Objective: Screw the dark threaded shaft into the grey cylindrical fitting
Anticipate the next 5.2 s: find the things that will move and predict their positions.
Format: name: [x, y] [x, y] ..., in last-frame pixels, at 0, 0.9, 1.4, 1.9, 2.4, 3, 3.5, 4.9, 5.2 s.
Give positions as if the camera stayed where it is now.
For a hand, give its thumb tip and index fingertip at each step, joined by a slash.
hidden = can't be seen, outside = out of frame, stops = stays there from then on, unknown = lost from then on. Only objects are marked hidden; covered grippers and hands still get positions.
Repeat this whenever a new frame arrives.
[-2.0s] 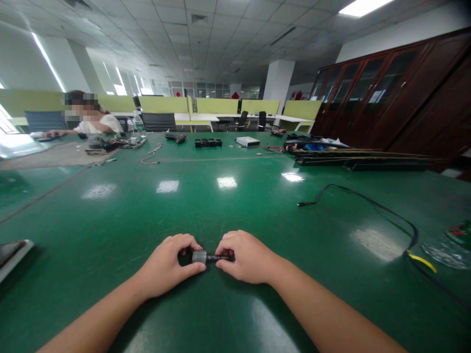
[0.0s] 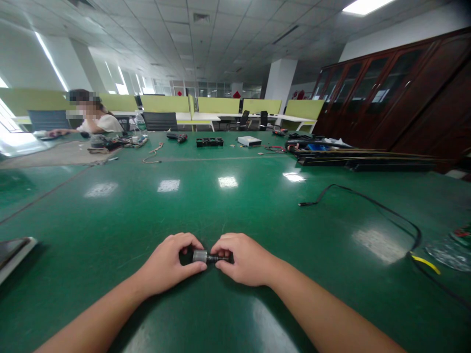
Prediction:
dark threaded shaft piece: [222, 258] [220, 256] [227, 258] [238, 254] [221, 258] [218, 258] [219, 259] [227, 260] [240, 253]
right hand: [219, 265]/[212, 259] [215, 265]/[214, 260] [224, 266]/[222, 262] [237, 259]/[233, 257] [226, 265]/[215, 256] [216, 266]/[211, 260] [212, 267]/[209, 261] [223, 267]/[219, 264] [238, 262]/[233, 257]

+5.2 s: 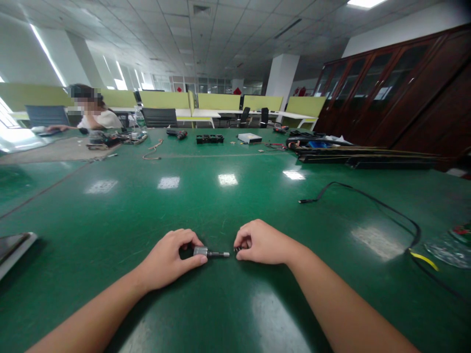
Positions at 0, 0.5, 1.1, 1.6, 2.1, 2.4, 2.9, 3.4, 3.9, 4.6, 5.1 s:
dark threaded shaft piece: [240, 249] [234, 253] [220, 256] [219, 256] [218, 254] [218, 255] [219, 255] [220, 255] [227, 255] [236, 253] [220, 254]
right hand: [238, 258]/[233, 253] [230, 262]/[225, 257] [220, 263]/[212, 257] [217, 263]/[210, 256] [213, 261]/[211, 257] [212, 260]/[211, 258] [213, 262]/[212, 258] [216, 263]/[215, 260] [223, 263]/[222, 260] [235, 261]/[232, 258] [224, 260]/[211, 251]

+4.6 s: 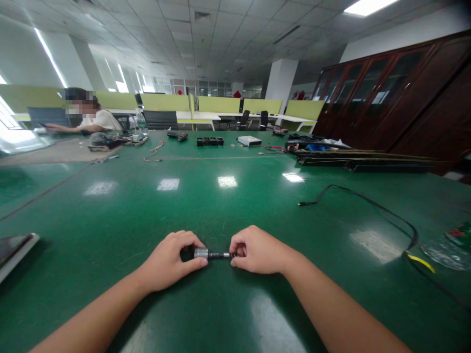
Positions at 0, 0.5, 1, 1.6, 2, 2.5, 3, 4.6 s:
dark threaded shaft piece: [236, 255] [221, 255] stops
right hand: [235, 262]/[233, 259] [224, 262]/[212, 252] [221, 262]/[214, 257] [214, 263]/[211, 258] [215, 265]/[212, 260] [214, 265]/[211, 259] [219, 264]/[216, 260] [220, 262]/[212, 257]

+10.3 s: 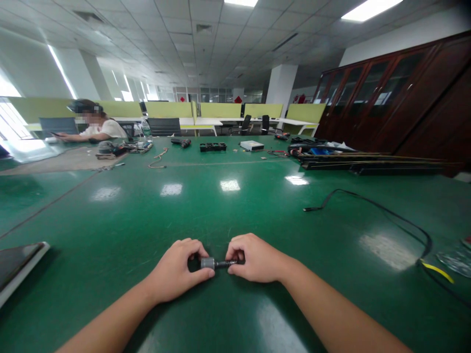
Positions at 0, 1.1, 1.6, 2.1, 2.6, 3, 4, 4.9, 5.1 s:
dark threaded shaft piece: [233, 262] [226, 262] [226, 263] [226, 263] [227, 263] [226, 263] [227, 263] [233, 262] [244, 258]
right hand: [231, 272]/[230, 266] [227, 270]/[219, 265] [224, 269]/[218, 265] [223, 274]/[218, 266] [222, 273]/[218, 265] [223, 271]/[219, 260] [222, 272]/[219, 263] [233, 269]/[231, 266] [246, 264]/[243, 262]

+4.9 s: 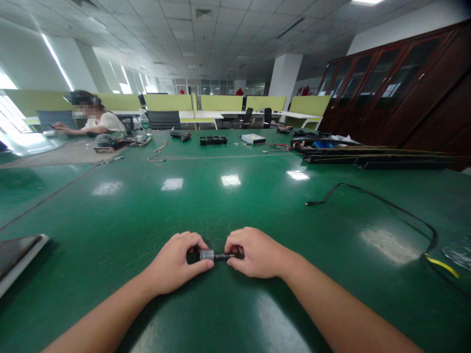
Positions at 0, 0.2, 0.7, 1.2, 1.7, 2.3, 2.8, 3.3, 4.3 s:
dark threaded shaft piece: [232, 255] [243, 251] [232, 254] [226, 256] [225, 257] [226, 257] [241, 255] [242, 255] [228, 254]
right hand: [232, 262]/[230, 259] [245, 258]/[242, 255] [231, 263]/[227, 258] [227, 263]/[218, 258] [220, 265]/[216, 259] [224, 265]/[221, 260] [239, 260]/[236, 258] [243, 261]/[239, 261] [226, 259]/[223, 257]

